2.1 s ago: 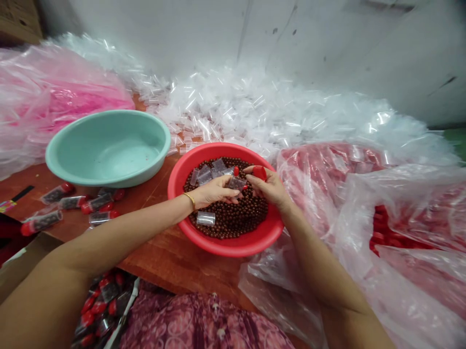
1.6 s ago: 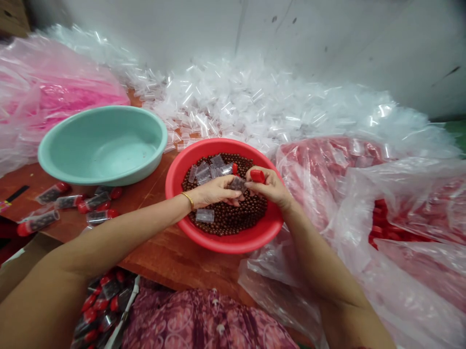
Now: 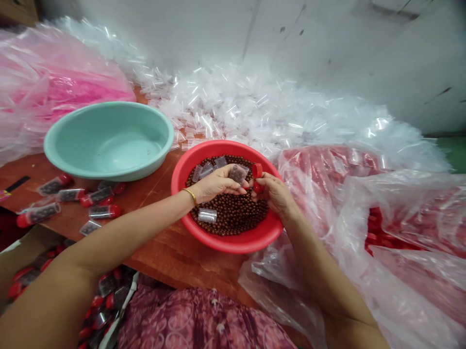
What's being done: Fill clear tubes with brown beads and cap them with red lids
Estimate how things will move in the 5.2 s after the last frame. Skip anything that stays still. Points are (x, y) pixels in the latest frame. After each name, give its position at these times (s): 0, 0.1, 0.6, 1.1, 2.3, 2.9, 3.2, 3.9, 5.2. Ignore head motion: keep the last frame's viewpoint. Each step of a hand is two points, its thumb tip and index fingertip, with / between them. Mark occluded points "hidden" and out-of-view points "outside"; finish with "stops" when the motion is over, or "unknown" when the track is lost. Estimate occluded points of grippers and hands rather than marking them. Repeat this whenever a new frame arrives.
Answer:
clear plastic tube: (238, 174) (237, 174) (235, 172) (228, 172) (237, 175) (235, 180) (237, 186) (229, 176) (225, 182)
red lid: (257, 171) (253, 177) (236, 217) (236, 221) (248, 167) (244, 174) (245, 181) (235, 174) (230, 176)
left hand: (240, 188)/(245, 175) (241, 187)/(244, 174) (236, 183)/(241, 173) (228, 164)/(239, 171) (238, 188)/(244, 182) (240, 193)/(244, 185) (239, 198)/(241, 191) (244, 178)/(237, 187) (234, 190)/(231, 189)
right hand: (255, 181)/(255, 182) (249, 187)/(250, 187) (245, 217)/(242, 216) (244, 223)/(245, 225) (252, 172)/(247, 174) (247, 181)/(240, 183) (247, 191)/(240, 191) (251, 165)/(244, 171) (231, 182)/(226, 171)

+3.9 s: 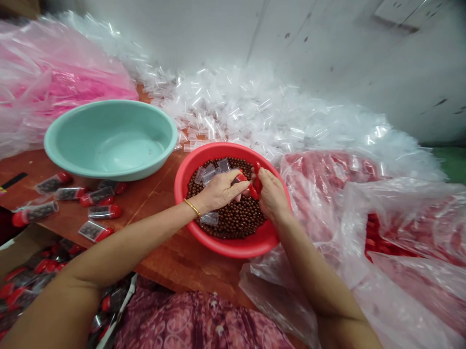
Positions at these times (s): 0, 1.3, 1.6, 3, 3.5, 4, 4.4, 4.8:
clear plastic tube: (236, 180) (231, 186) (165, 199) hidden hidden (109, 221) stops
red lid: (242, 178) (235, 180) (171, 189) hidden hidden (126, 218) stops
clear plastic tube: (210, 218) (210, 218) (210, 218) hidden (249, 190) (252, 190) (252, 190) (246, 192)
red lid: hidden hidden (223, 209) (272, 171) (278, 168) (257, 181) (259, 185) (256, 188)
left hand: (249, 182)/(242, 191) (238, 194)/(234, 193) (181, 198)/(179, 187) unknown
right hand: (256, 169)/(248, 175) (235, 185)/(230, 174) (233, 209)/(229, 207) (268, 179)/(262, 176) (270, 176)/(265, 171) (265, 186)/(268, 184) (266, 189)/(265, 187) (259, 197)/(250, 185)

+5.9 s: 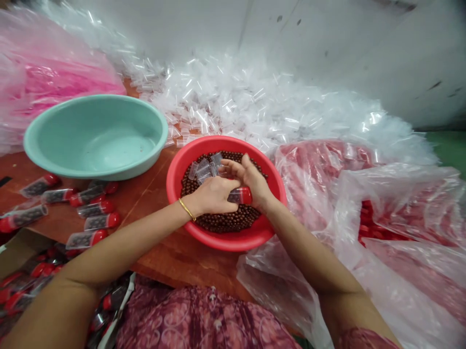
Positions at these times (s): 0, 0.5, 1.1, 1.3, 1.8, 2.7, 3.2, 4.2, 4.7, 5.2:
clear plastic tube: (234, 196) (106, 210) hidden hidden hidden hidden hidden (117, 219) (117, 219) hidden
red lid: (245, 196) (116, 201) hidden hidden hidden hidden hidden (119, 210) (119, 210) hidden
clear plastic tube: hidden hidden (205, 191) (211, 195) (220, 195) (254, 181) (242, 177) (237, 185) (235, 200) hidden
red lid: (235, 171) (235, 171) (245, 177) (245, 177) (249, 172) (268, 161) (258, 165) (243, 180) (242, 200) hidden
left hand: (235, 202)/(234, 196) (128, 211)/(119, 208) (201, 194)/(202, 198) (210, 194)/(211, 196) (215, 202)/(211, 199) (250, 187)/(248, 180) (246, 190)/(244, 182) (240, 196)/(237, 191) (233, 208)/(233, 202) unknown
right hand: (244, 150)/(219, 161) (233, 197)/(229, 195) (244, 186)/(241, 185) (244, 186)/(241, 184) (248, 181)/(243, 177) (265, 167)/(261, 164) (258, 168)/(255, 173) (246, 182)/(236, 177) (240, 160)/(223, 161) (237, 181)/(235, 179)

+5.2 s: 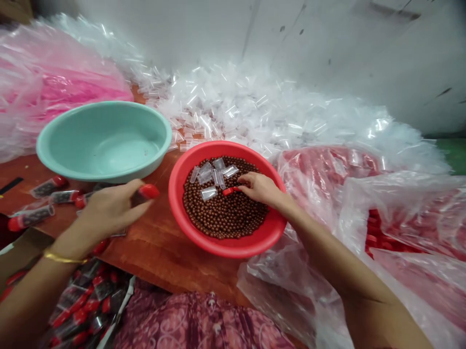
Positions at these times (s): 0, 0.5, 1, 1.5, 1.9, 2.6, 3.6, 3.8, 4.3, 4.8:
clear plastic tube: (209, 194) (210, 194) (222, 199) (234, 190) (247, 180) (242, 186) (242, 184) (243, 186) (241, 194) (238, 193)
red lid: (229, 191) (238, 180) (255, 168) (266, 161) (269, 161) (252, 179) (250, 178) (250, 180) (249, 193) (242, 191)
right hand: (238, 186)/(237, 184) (243, 185)/(239, 184) (250, 177)/(247, 173) (259, 169)/(256, 164) (263, 169)/(257, 164) (253, 181)/(242, 181) (258, 189)/(249, 171) (257, 193)/(251, 176) (256, 203)/(249, 184) (262, 178)/(244, 179)

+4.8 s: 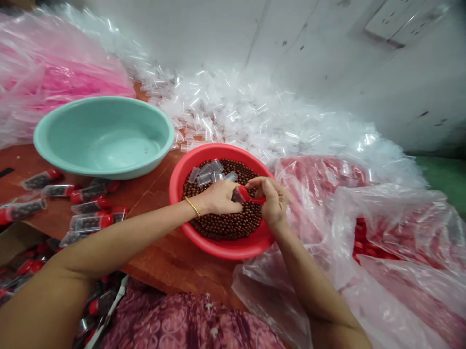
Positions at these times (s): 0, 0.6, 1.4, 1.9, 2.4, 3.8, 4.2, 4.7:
clear plastic tube: (237, 196) (237, 209) hidden hidden hidden hidden hidden hidden
red lid: (243, 194) (244, 208) hidden hidden hidden hidden hidden hidden
clear plastic tube: hidden hidden (225, 188) hidden hidden (238, 190) (235, 185) (237, 184)
bunch of red lids: hidden hidden hidden hidden hidden (247, 183) (231, 207) (231, 207)
left hand: (239, 207)/(235, 204) (236, 215)/(234, 212) (222, 199)/(223, 192) (205, 199)/(205, 203) (241, 201)/(239, 203) (244, 198)/(242, 190) (242, 191)/(239, 186) (246, 193)/(245, 187)
right hand: (263, 182)/(245, 183) (249, 169)/(224, 166) (223, 207)/(222, 209) (353, 238)/(349, 234) (336, 224)/(334, 224) (245, 174)/(241, 167) (252, 175)/(247, 171) (243, 186)/(237, 179)

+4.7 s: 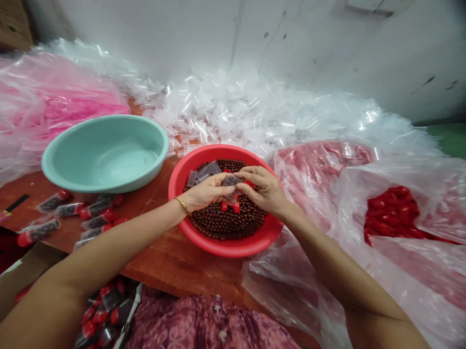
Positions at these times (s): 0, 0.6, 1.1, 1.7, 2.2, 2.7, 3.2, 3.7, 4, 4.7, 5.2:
clear plastic tube: (231, 182) (232, 187) (230, 182) (221, 170) (227, 181) (229, 186) (225, 190) (230, 186) (228, 189) (224, 192) (229, 198)
red lid: hidden hidden hidden (230, 184) (234, 175) (237, 181) (234, 185) (238, 180) (233, 183) (231, 189) (236, 196)
left hand: (239, 189)/(240, 184) (241, 199)/(239, 192) (237, 190)/(238, 185) (227, 176)/(227, 171) (236, 190)/(234, 185) (239, 192)/(234, 189) (240, 196)/(233, 195) (240, 195)/(238, 191) (233, 199)/(230, 193) (227, 203)/(228, 198) (230, 208)/(230, 205)
right hand: (237, 184)/(231, 178) (242, 191)/(237, 186) (247, 195)/(244, 194) (228, 188)/(226, 188) (235, 174)/(227, 172) (238, 179)/(227, 173) (234, 194)/(226, 176) (241, 184)/(230, 176) (233, 186)/(224, 174) (236, 206)/(229, 178) (241, 189)/(230, 184)

